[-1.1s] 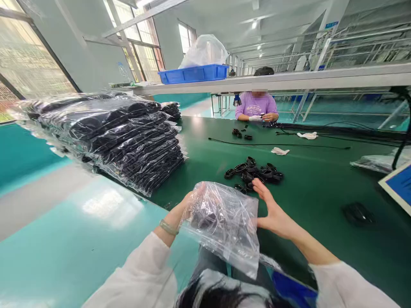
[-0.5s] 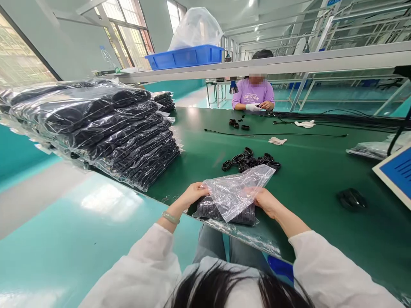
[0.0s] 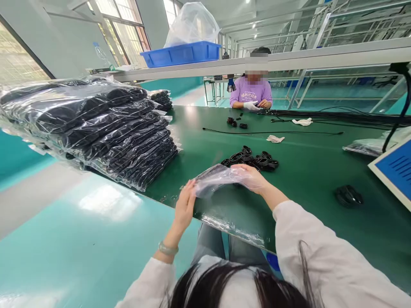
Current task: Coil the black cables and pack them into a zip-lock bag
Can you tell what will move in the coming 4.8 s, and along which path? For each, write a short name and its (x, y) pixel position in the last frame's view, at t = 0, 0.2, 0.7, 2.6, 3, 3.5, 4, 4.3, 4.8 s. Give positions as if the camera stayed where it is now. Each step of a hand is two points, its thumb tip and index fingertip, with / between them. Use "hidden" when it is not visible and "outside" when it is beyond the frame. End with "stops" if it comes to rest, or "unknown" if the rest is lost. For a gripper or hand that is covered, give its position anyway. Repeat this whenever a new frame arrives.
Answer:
clear zip-lock bag with black cables: (220, 184) (225, 190) (232, 200) (247, 217) (249, 215) (246, 214) (241, 209) stops
left hand: (194, 193)/(198, 183) (208, 226)/(209, 210) (251, 224)/(253, 226) (204, 190)/(206, 193) (198, 195)/(198, 201) (205, 181)/(204, 193) (205, 180)/(205, 191) (205, 181)/(205, 189) (200, 181)/(199, 191)
right hand: (233, 171)/(232, 167) (257, 184)/(249, 187) (256, 212)/(255, 213) (214, 196)/(213, 196) (215, 194)/(216, 205) (212, 192)/(214, 203) (211, 184)/(211, 197) (210, 186)/(211, 192) (208, 188)/(210, 193)

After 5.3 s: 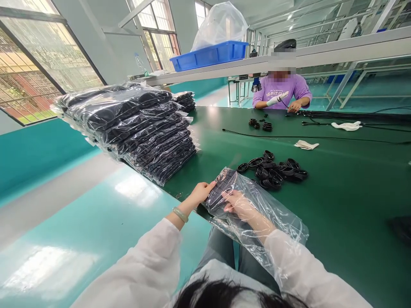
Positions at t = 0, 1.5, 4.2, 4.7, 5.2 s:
clear zip-lock bag with black cables: (252, 216) (248, 213) (242, 211) (239, 208) (240, 208)
left hand: (218, 180)/(210, 192) (213, 182)/(210, 188) (210, 180)/(207, 187) (210, 184)/(207, 185) (210, 179)/(206, 188)
right hand: (222, 191)/(225, 194) (220, 193)/(221, 198) (211, 192)/(210, 193) (214, 186)/(213, 186) (216, 183)/(214, 185)

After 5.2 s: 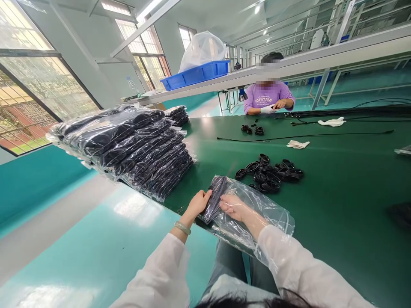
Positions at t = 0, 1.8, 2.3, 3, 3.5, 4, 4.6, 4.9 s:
clear zip-lock bag with black cables: (244, 216) hidden hidden (245, 222) (230, 207) stops
coiled black cable: hidden hidden hidden (267, 184) (272, 182) (289, 198) (277, 217) (283, 220)
coiled black cable: hidden hidden hidden (252, 188) (254, 187) (257, 186) (263, 219) (268, 220)
left hand: (211, 190)/(208, 199) (246, 204)/(244, 202) (236, 180)/(239, 178) (227, 186)/(227, 177) (256, 192)/(255, 182) (261, 189)/(255, 185) (256, 210)/(260, 207) (265, 228)/(261, 202)

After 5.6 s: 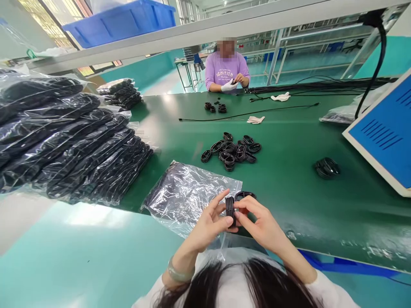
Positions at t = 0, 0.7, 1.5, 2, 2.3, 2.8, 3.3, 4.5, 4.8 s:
coiled black cable: (245, 197) (245, 197) (245, 197) (246, 199) (238, 211) (230, 214) (228, 215) (202, 205) (230, 203)
coiled black cable: (230, 211) (224, 219) (222, 206) (221, 204) (221, 199) (221, 199) (221, 199) (222, 209) (253, 192)
left hand: (234, 218)/(230, 192) (228, 224)/(227, 204) (227, 215)/(225, 197) (228, 209)/(220, 191) (229, 207)/(237, 207) (238, 228)/(234, 200) (236, 228)/(235, 203) (209, 210)/(201, 194) (238, 211)/(224, 200)
right hand: (237, 213)/(232, 211) (238, 219)/(239, 230) (246, 205)/(244, 207) (244, 201)/(247, 190) (243, 215)/(237, 199) (239, 221)/(236, 218) (240, 219)/(242, 229) (228, 212)/(218, 198) (246, 197)/(248, 186)

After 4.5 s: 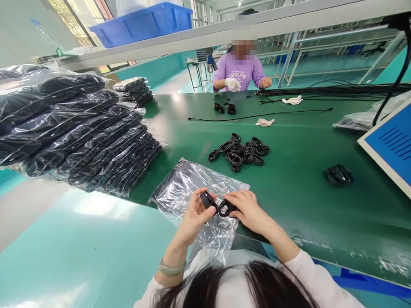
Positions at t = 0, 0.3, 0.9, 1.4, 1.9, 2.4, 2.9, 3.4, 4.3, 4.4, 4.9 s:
coiled black cable: (208, 202) (236, 202) (233, 205) stops
coiled black cable: (227, 208) (259, 193) (233, 203) stops
coiled black cable: (236, 165) (236, 165) (235, 164) (229, 169) (232, 173) (231, 173) (230, 174) (229, 174) (228, 176) (228, 176) (242, 168)
left hand: (216, 207)/(208, 191) (243, 211)/(230, 199) (236, 215)/(228, 184) (229, 164)/(233, 163) (230, 172)/(236, 171) (235, 182)/(236, 169) (236, 181)/(237, 170) (231, 182)/(236, 170) (227, 182)/(236, 168) (227, 182)/(235, 168) (239, 181)/(237, 159)
right hand: (233, 211)/(224, 197) (252, 197)/(254, 187) (237, 168)/(235, 165) (237, 171)/(234, 172) (232, 174)/(231, 177) (236, 172)/(239, 180) (234, 178)/(232, 177) (236, 175)/(239, 183) (235, 173)/(237, 182) (234, 174)/(237, 182) (236, 175)/(238, 165)

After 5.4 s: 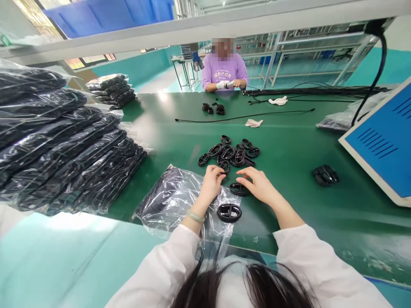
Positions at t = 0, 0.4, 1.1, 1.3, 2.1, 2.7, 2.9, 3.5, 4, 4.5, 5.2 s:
coiled black cable: (240, 189) (241, 196) (241, 196) (241, 196) (241, 196) (241, 196) (241, 196) (241, 196) (241, 196) (240, 189) (226, 211)
coiled black cable: (224, 168) (211, 206) (213, 224) (211, 224) (211, 238) (218, 227) (223, 226) (220, 229) (208, 221) (228, 211) (227, 215)
left hand: (227, 176)/(226, 175) (216, 216)/(218, 214) (217, 231)/(216, 200) (218, 235)/(215, 203) (204, 256)/(216, 211) (230, 242)/(214, 196) (223, 240)/(218, 202) (226, 249)/(222, 212) (221, 231)/(206, 207) (239, 226)/(227, 197) (231, 230)/(216, 189)
right hand: (236, 181)/(235, 177) (223, 211)/(223, 205) (220, 223)/(214, 223) (218, 226)/(215, 228) (222, 229)/(212, 232) (225, 223)/(222, 226) (228, 217)/(221, 224) (225, 234)/(223, 239) (251, 206)/(248, 204) (241, 195)/(238, 183) (235, 164)/(237, 166)

